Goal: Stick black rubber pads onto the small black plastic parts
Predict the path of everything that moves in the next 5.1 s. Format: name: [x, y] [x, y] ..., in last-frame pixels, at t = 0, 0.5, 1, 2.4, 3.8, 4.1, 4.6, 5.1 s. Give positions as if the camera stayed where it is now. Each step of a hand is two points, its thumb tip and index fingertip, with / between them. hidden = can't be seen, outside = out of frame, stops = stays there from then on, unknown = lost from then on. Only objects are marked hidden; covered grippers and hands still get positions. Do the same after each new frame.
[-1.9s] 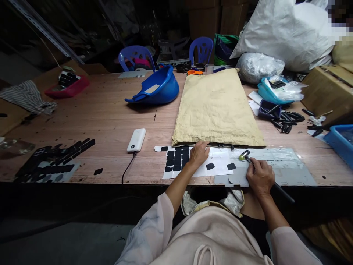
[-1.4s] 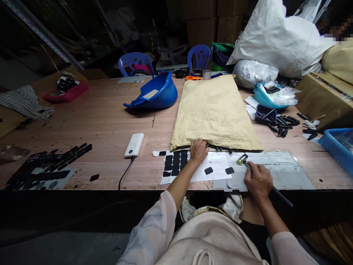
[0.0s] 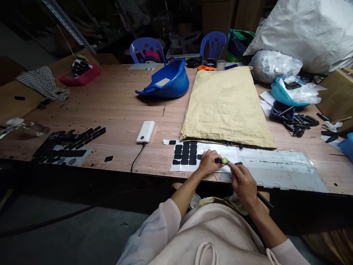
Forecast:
small mallet with yellow-green tip: [229, 166] [239, 164] [256, 160] [255, 159] [239, 166] [234, 168] [231, 169] [245, 165]
small black plastic part: hidden hidden hidden [208, 136] [222, 163] stops
left hand: [224, 164]/[223, 161] [224, 164]/[223, 161] [224, 162]/[222, 160] [208, 138]/[209, 132] [224, 167]/[223, 163] stops
right hand: [235, 170]/[229, 162] [242, 169]/[238, 162] [260, 163]/[258, 158] [258, 163]/[258, 158] [242, 171]/[237, 164] [237, 173]/[232, 167] [236, 173]/[230, 165] [248, 172]/[243, 162]

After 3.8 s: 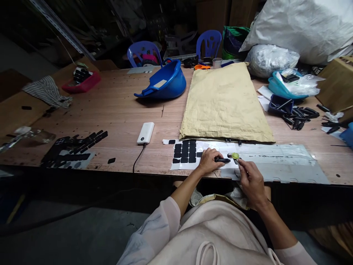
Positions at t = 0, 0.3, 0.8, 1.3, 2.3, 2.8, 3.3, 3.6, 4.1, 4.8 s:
small mallet with yellow-green tip: [238, 161] [233, 164] [230, 165] [243, 160] [259, 155] stops
small black plastic part: [222, 160] [221, 159] [221, 160] [223, 160] [226, 189] hidden hidden hidden hidden hidden
small black plastic part: hidden hidden hidden hidden hidden hidden hidden hidden [219, 140] [220, 155]
left hand: [223, 164]/[223, 159] [225, 163]/[223, 159] [225, 163]/[223, 160] [224, 164]/[223, 160] [227, 192]/[228, 188] [222, 188]/[223, 187] [219, 135]/[220, 131] [225, 134]/[222, 132] [217, 144]/[218, 141] [221, 158]/[221, 154]
right hand: [240, 166]/[236, 160] [236, 169]/[231, 163] [235, 169]/[228, 161] [247, 167]/[241, 157] [262, 158]/[261, 154] stops

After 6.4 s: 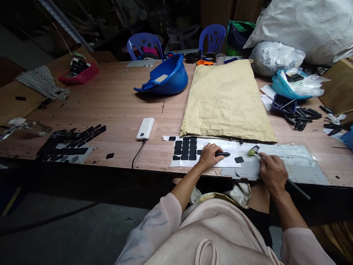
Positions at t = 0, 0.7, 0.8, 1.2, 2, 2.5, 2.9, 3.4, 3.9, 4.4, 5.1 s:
small mallet with yellow-green tip: [258, 155] [260, 154] [260, 154] [259, 154] [258, 154] [258, 155] [259, 155] [254, 153] [231, 158] [237, 160] [255, 155]
small black plastic part: [222, 154] [224, 165] [225, 182] hidden hidden hidden hidden hidden hidden hidden hidden
small black plastic part: hidden hidden hidden hidden hidden [225, 140] [222, 155] [223, 154] [220, 154] [223, 155] [223, 155]
left hand: [223, 157]/[222, 153] [225, 166]/[224, 165] [225, 184]/[225, 181] [214, 193]/[217, 192] [230, 128]/[227, 128] [222, 144]/[222, 143] [222, 159]/[222, 155] stops
right hand: [262, 158]/[259, 153] [262, 157]/[261, 152] [263, 157]/[261, 152] [262, 158]/[261, 152] [262, 159]/[261, 153] [262, 158]/[260, 153] [262, 158]/[261, 153] [256, 157]/[253, 151] [234, 161]/[230, 154] [238, 162]/[234, 156] [258, 157]/[257, 153]

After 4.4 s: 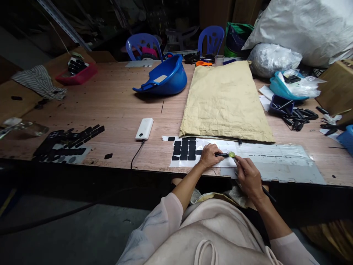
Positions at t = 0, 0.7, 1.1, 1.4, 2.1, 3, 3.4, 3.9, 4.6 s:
small mallet with yellow-green tip: [236, 160] [254, 155] [253, 155] [253, 154] [253, 154] [253, 155] [253, 154] [232, 157] [242, 154]
small black plastic part: [222, 155] [222, 155] [223, 188] hidden hidden hidden hidden hidden hidden
small black plastic part: hidden hidden hidden hidden [237, 137] [225, 153] [224, 154] [221, 153] [224, 154]
left hand: [223, 157]/[222, 155] [221, 157]/[222, 154] [223, 189]/[224, 187] [210, 190]/[210, 187] [232, 137]/[237, 134] [222, 155]/[223, 153] stops
right hand: [237, 162]/[233, 155] [256, 157]/[255, 152] [256, 157]/[255, 153] [256, 157]/[255, 152] [256, 157]/[254, 153] [255, 157]/[254, 153] [257, 157]/[255, 153] [234, 161]/[230, 153] [244, 159]/[240, 151]

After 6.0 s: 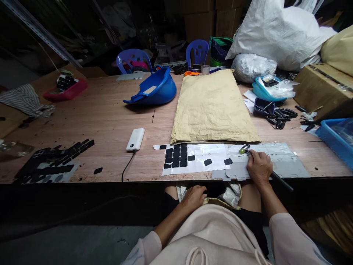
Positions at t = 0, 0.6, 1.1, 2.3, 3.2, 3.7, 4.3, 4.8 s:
small mallet with yellow-green tip: [249, 153] [248, 154] [248, 154] [249, 153] [224, 156] [228, 156] [248, 154] [259, 165]
left hand: [205, 196]/[208, 192] [219, 138]/[221, 140] [223, 133]/[222, 133] [215, 161]/[213, 156] stops
right hand: [251, 155]/[250, 150] [250, 155]/[250, 151] [250, 156]/[250, 151] [251, 154]/[249, 151] [223, 159]/[220, 154] [226, 159]/[222, 153] [249, 155]/[245, 151] [285, 147]/[320, 141]

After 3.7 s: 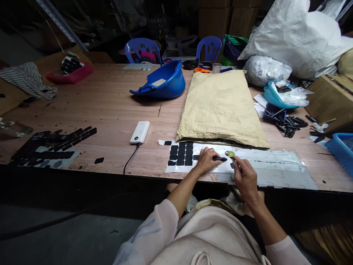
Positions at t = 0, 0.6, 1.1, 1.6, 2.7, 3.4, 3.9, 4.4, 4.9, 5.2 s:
small mallet with yellow-green tip: [233, 159] [253, 159] [263, 172] [263, 172] [263, 172] [263, 172] [263, 172] [263, 172] [263, 172] hidden
yellow woven sack: [221, 108] [221, 108] [221, 108] [221, 108] [221, 108] [217, 105] [219, 109] [217, 109] [218, 113] [215, 114]
small black plastic part: [220, 158] [219, 159] [218, 159] [223, 189] hidden hidden hidden hidden hidden hidden
left hand: [222, 162]/[220, 159] [219, 162]/[219, 159] [219, 162]/[219, 159] [221, 187]/[223, 184] [213, 143]/[212, 133] [213, 126]/[214, 130] [214, 127]/[215, 129] [215, 128]/[217, 129] [217, 133]/[219, 136] [219, 136]/[220, 139]
right hand: [233, 163]/[230, 156] [256, 161]/[252, 156] [295, 157]/[333, 155] [278, 157]/[285, 151] unknown

